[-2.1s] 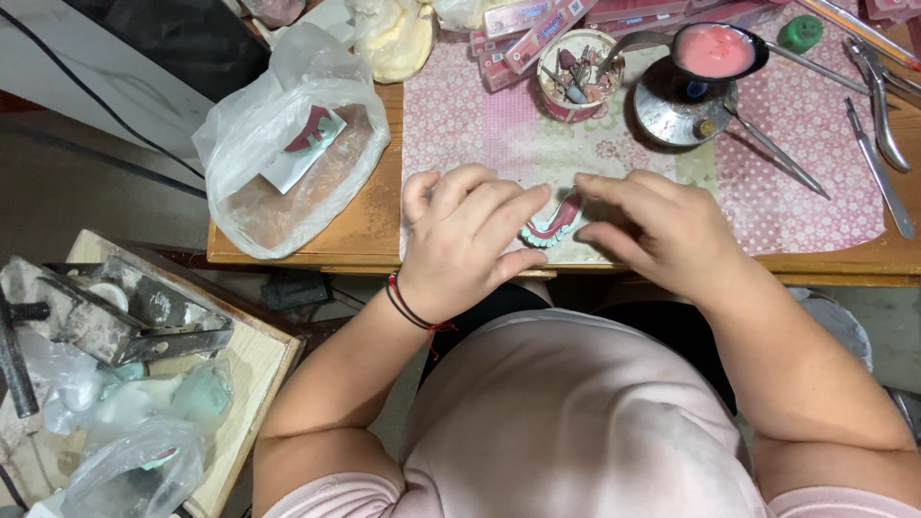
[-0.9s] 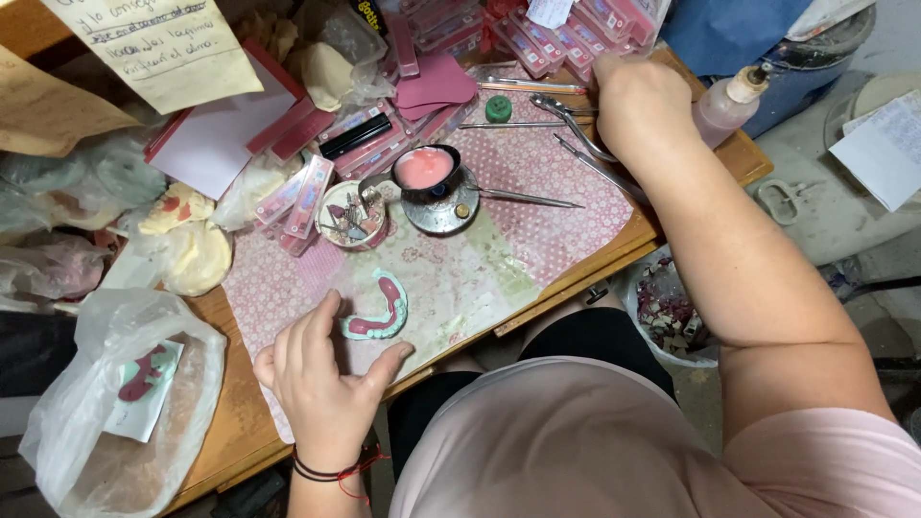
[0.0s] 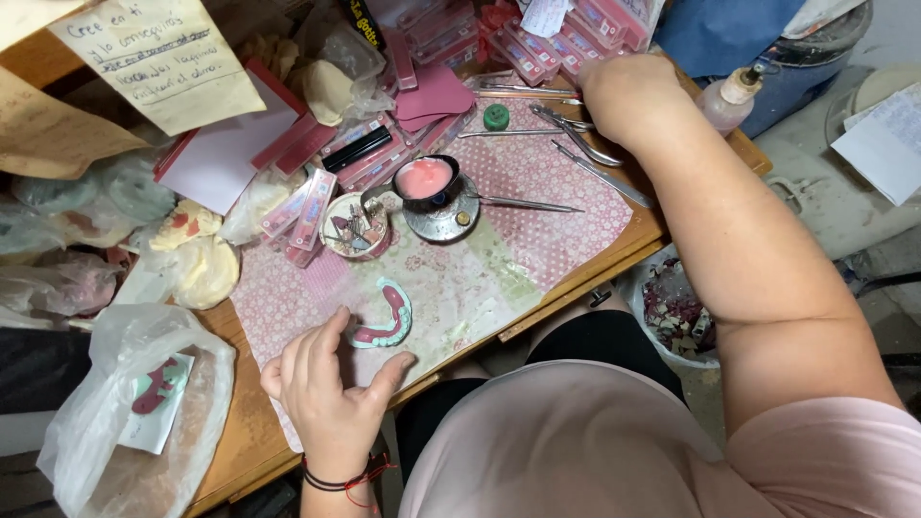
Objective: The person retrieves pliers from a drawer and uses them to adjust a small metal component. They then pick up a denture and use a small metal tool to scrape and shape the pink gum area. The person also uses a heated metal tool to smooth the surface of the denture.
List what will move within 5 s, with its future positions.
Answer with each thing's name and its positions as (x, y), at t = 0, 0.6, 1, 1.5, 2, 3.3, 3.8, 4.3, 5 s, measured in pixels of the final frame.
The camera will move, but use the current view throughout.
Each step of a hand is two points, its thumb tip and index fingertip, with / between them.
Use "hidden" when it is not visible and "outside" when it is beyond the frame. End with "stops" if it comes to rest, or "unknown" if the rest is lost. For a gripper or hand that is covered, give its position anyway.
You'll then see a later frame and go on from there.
thin double-ended metal wax carver: (578, 102) (425, 279) (411, 310) (332, 322) (290, 322) (323, 303) stops
left hand: (409, 355)/(345, 318) (406, 365)/(348, 318) (409, 367)/(345, 292) (405, 348)/(366, 279) (406, 349)/(371, 282) stops
right hand: (619, 103)/(598, 82) (624, 125)/(628, 112) (479, 214)/(472, 201) (498, 194)/(490, 194) stops

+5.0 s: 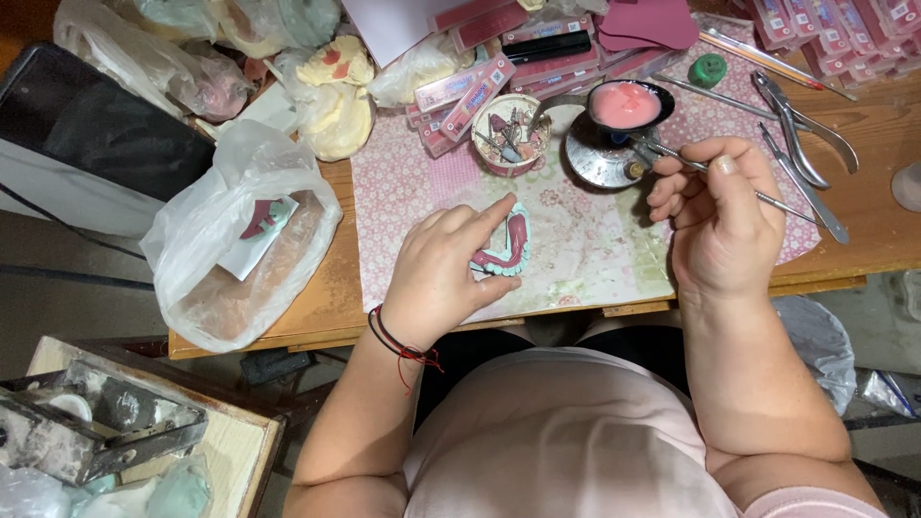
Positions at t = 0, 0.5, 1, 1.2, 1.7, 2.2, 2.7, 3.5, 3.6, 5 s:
thin double-ended metal wax carver: (722, 178) (723, 176) (608, 283) (601, 279) (606, 279) (647, 256) (706, 195) (655, 271) (586, 323) (816, 234)
left hand: (516, 283)/(512, 199) (515, 282)/(511, 198) (509, 282)/(510, 197) (510, 282)/(510, 199) (510, 284)/(509, 200) (512, 286)/(507, 200) (472, 301)/(503, 194) (495, 293)/(473, 209) (497, 293)/(470, 205) (486, 286)/(458, 191)
right hand: (714, 162)/(694, 156) (715, 160)/(693, 155) (586, 273)/(563, 261) (578, 266)/(555, 258) (580, 266)/(561, 264) (624, 241)/(598, 240) (697, 180)/(676, 162) (636, 258)/(622, 251) (567, 314)/(551, 310) (790, 260)/(794, 248)

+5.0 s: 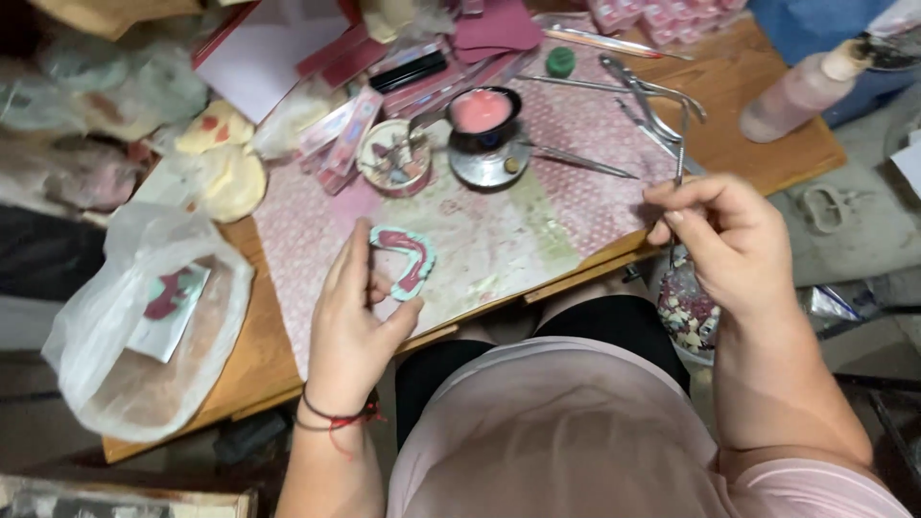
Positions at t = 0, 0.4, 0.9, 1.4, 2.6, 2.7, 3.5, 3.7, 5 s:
thin double-ended metal wax carver: (679, 184) (576, 260) (590, 243) (672, 259) (893, 323) (889, 312) (885, 312) (883, 312) (882, 304)
flat-handled steel scalpel: (652, 138) (652, 138) (665, 128) (730, 148) outside outside outside stops
left hand: (412, 304)/(359, 222) (564, 293)/(542, 254) (599, 233)/(603, 249) (686, 252)/(685, 269) (899, 321)/(890, 340) (899, 318)/(887, 339) (887, 314)/(879, 327) (889, 315)/(879, 327) (869, 316)/(917, 296)
right hand: (667, 212)/(666, 201) (587, 269)/(619, 271) (689, 153)/(696, 156) (754, 146)/(750, 155) outside outside outside outside outside

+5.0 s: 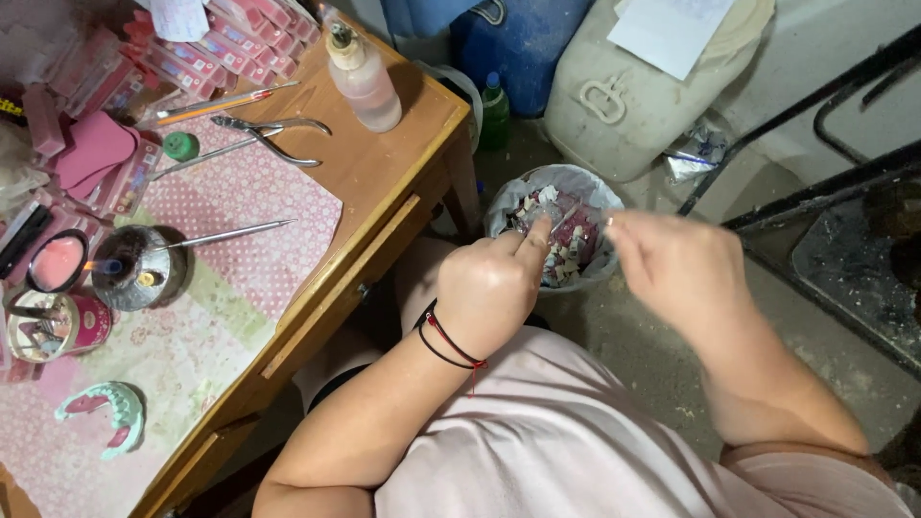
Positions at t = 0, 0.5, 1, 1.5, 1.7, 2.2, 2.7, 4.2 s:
thin double-ended metal wax carver: (530, 239) (532, 238) (529, 245) (529, 235) (525, 241) (493, 294) (344, 374) outside
flat-handled steel scalpel: (607, 220) (630, 204) (619, 218) (607, 214) (605, 219) (603, 205) (495, 257) (202, 197)
steel pliers: (271, 134) (271, 134) (271, 134) (271, 134) (271, 134) (271, 134) (271, 134) (231, 134)
left hand: (529, 252)/(546, 220) (526, 250)/(542, 222) (534, 249)/(543, 230) (534, 246)/(541, 232) (532, 248)/(539, 235) (517, 287)/(523, 253) (441, 334)/(442, 293) (131, 466)/(180, 442)
right hand: (622, 221)/(614, 211) (637, 205)/(619, 227) (631, 221)/(623, 212) (623, 229)/(613, 216) (621, 226)/(613, 215) (626, 206)/(616, 192) (551, 240)/(538, 215) (260, 173)/(235, 173)

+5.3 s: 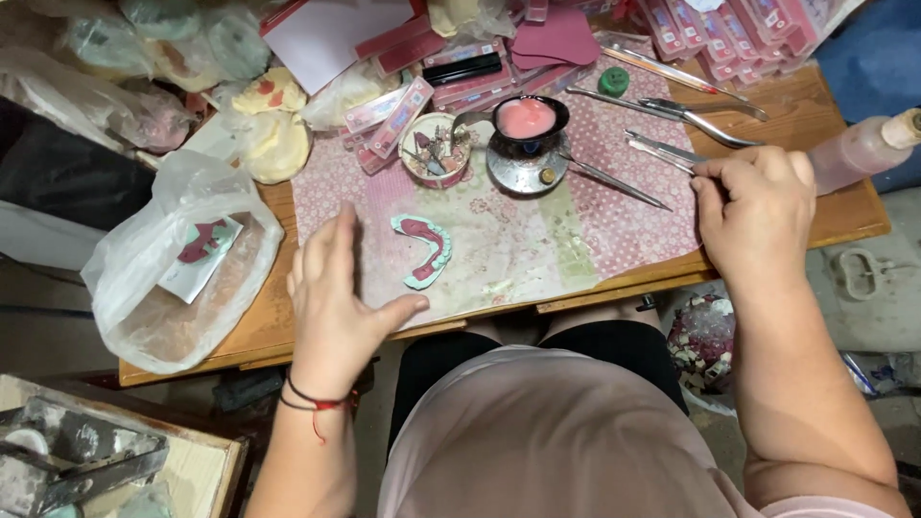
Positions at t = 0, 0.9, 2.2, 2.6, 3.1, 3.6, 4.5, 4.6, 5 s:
teal dental cast with pink wax: (427, 248) (419, 247) (439, 230) (457, 221) (452, 218) (459, 219) stops
round-handled steel wax spatula: (614, 181) (632, 214) (625, 157) (627, 156) (626, 156) (630, 157) (628, 151) (628, 151) (630, 169)
left hand: (429, 305)/(353, 209) (413, 299)/(396, 207) (463, 266)/(427, 164) (468, 252)/(445, 170) (467, 252)/(448, 166) (467, 256)/(451, 178) stops
right hand: (695, 178)/(698, 175) (612, 234)/(632, 193) (628, 151)/(610, 148) (626, 151)/(612, 148) (631, 143)/(610, 149) (631, 146)/(612, 149) (640, 137)/(625, 143) (640, 138)/(625, 144) (641, 158)/(622, 161)

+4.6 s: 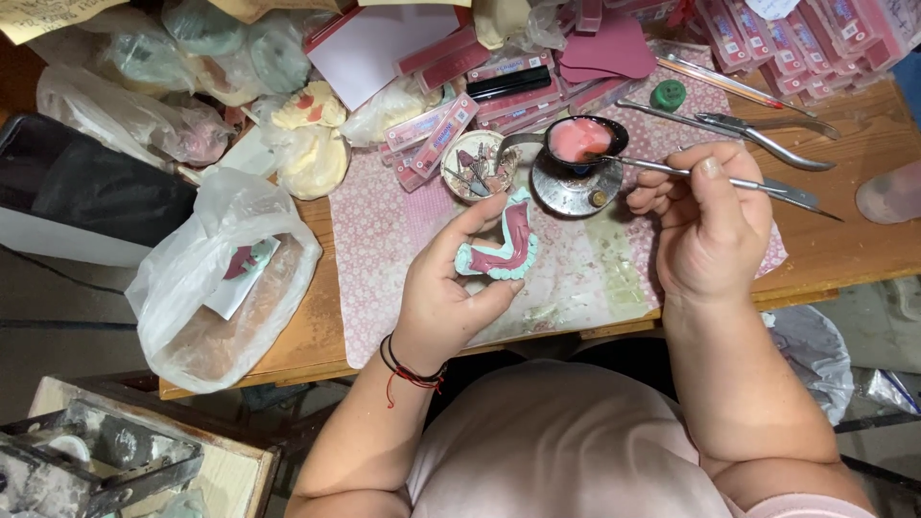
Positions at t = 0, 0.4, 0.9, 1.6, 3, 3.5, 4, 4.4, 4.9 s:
round-handled steel wax spatula: (686, 173) (689, 192) (630, 235) (632, 238) (608, 257) (606, 256) (600, 265) (626, 250) (612, 258)
left hand: (513, 282)/(499, 202) (513, 283)/(493, 199) (514, 287)/(490, 217) (515, 288)/(489, 236) (480, 262)/(471, 251) stops
right hand: (702, 160)/(682, 164) (703, 182)/(679, 183) (646, 232)/(627, 226) (645, 238)/(630, 230) (616, 264)/(599, 253) (615, 263)/(597, 256) (612, 271)/(593, 263) (638, 257)/(626, 246) (619, 264)/(603, 256)

